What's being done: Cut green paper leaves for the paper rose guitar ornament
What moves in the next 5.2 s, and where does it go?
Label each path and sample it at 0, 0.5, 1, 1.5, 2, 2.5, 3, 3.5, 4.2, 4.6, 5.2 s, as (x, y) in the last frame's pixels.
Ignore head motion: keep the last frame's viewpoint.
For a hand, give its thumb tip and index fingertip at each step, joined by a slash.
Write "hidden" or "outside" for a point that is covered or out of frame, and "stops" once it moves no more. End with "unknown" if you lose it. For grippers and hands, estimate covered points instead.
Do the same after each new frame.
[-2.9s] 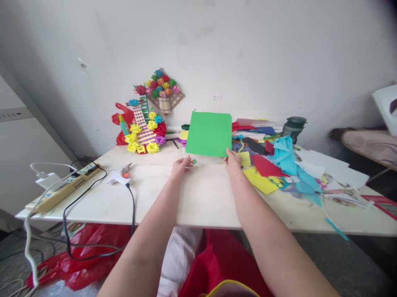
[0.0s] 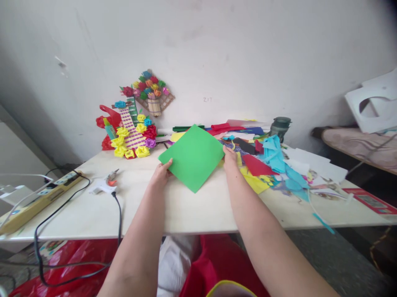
green paper sheet: (194, 158) (190, 156) (190, 155) (179, 145) (177, 136) (177, 137) (178, 138) (177, 133) (181, 140) (179, 139) (178, 137)
left hand: (174, 161)/(174, 159) (171, 158)/(169, 155) (169, 158)/(168, 155) (161, 156)/(158, 153) (174, 158)/(176, 156) (177, 157)/(178, 166) (179, 160)/(178, 167) (177, 160)/(178, 162) (178, 155)/(182, 160) (175, 155)/(177, 160) (171, 155)/(171, 162)
right hand: (223, 146)/(223, 147) (219, 147)/(220, 145) (220, 145)/(221, 147) (198, 154)/(197, 158) (192, 159)/(195, 161) (191, 159)/(196, 160) (189, 161)/(192, 162) (189, 161)/(192, 161) (188, 161)/(192, 163) (183, 163)/(186, 166) (179, 165)/(180, 168)

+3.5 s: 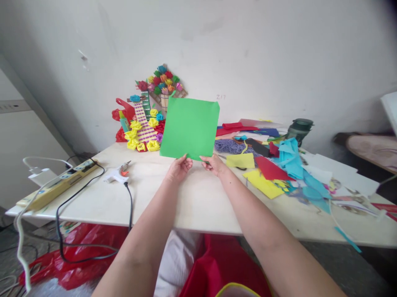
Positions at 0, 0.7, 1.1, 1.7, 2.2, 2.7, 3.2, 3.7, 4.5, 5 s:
green paper sheet: (190, 129) (193, 136) (192, 135) (191, 133) (190, 141) (184, 141) (185, 141) (184, 143) (184, 145) (183, 142)
left hand: (188, 156)/(189, 158) (189, 152)/(192, 157) (186, 151)/(188, 156) (182, 151)/(182, 158) (181, 150)/(180, 158) (178, 150)/(180, 156) (184, 150)/(185, 156) (193, 152)/(192, 158) (196, 155)/(195, 159) (197, 157)/(195, 158)
right hand: (200, 158)/(202, 158) (199, 158)/(202, 160) (194, 160)/(196, 163) (190, 162)/(190, 164) (189, 162)/(192, 165) (187, 164)/(190, 164) (191, 156)/(193, 162) (194, 152)/(198, 160) (197, 153)/(199, 160) (198, 152)/(202, 159)

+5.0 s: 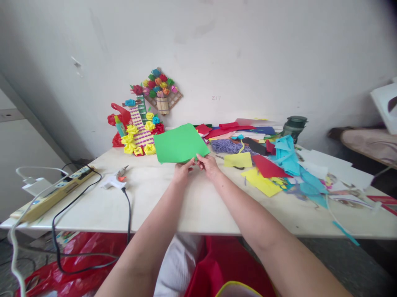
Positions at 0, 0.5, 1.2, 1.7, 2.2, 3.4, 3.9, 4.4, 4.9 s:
green paper sheet: (180, 144) (179, 145) (178, 145) (178, 144) (177, 141) (186, 139) (193, 148) (188, 140) (186, 137)
left hand: (194, 159)/(193, 160) (196, 158)/(192, 163) (194, 158)/(191, 163) (194, 158)/(191, 164) (193, 157)/(190, 163) (191, 155)/(191, 163) (188, 154)/(189, 158) stops
right hand: (196, 154)/(200, 161) (195, 156)/(198, 162) (195, 154)/(197, 162) (196, 152)/(198, 161) (205, 147)/(199, 159) (196, 155)/(198, 163) stops

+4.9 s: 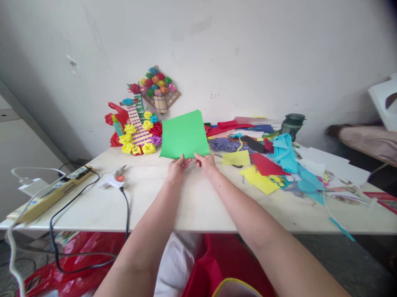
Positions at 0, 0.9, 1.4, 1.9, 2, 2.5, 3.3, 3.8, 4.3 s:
green paper sheet: (184, 136) (185, 137) (191, 139) (195, 140) (195, 139) (197, 140) (194, 131) (195, 127) (196, 128)
left hand: (184, 154)/(185, 157) (185, 154)/(185, 158) (187, 155)/(184, 153) (183, 154)/(177, 155) (183, 154)/(177, 157) (185, 155)/(180, 159) (182, 154)/(173, 157) (180, 154)/(179, 152) (181, 155)/(184, 158)

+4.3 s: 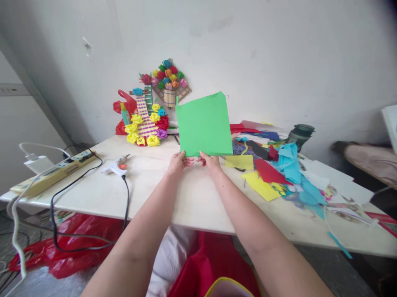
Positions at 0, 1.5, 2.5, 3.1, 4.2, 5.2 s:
green paper sheet: (204, 126) (207, 130) (206, 138) (211, 131) stops
left hand: (185, 151)/(188, 155) (186, 149)/(190, 155) (190, 150)/(190, 155) (193, 151)/(192, 156) stops

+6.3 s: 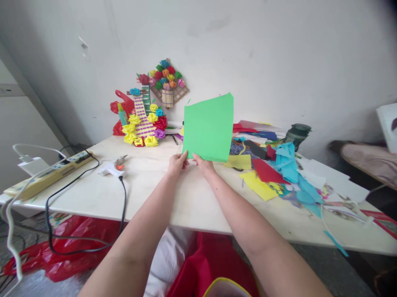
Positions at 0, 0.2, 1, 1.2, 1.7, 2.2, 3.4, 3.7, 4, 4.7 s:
green paper sheet: (209, 128) (209, 128) (208, 129) (207, 135) (206, 130) (199, 130) (195, 131) (184, 130) (182, 133) (175, 131)
left hand: (188, 151)/(187, 160) (187, 151)/(187, 160) (192, 155)/(188, 161) (191, 155)/(187, 162) (191, 153)/(188, 160) (188, 151)/(186, 161) (191, 153)/(190, 154) (184, 149)/(183, 150) (186, 151)/(184, 148) (179, 149)/(179, 147)

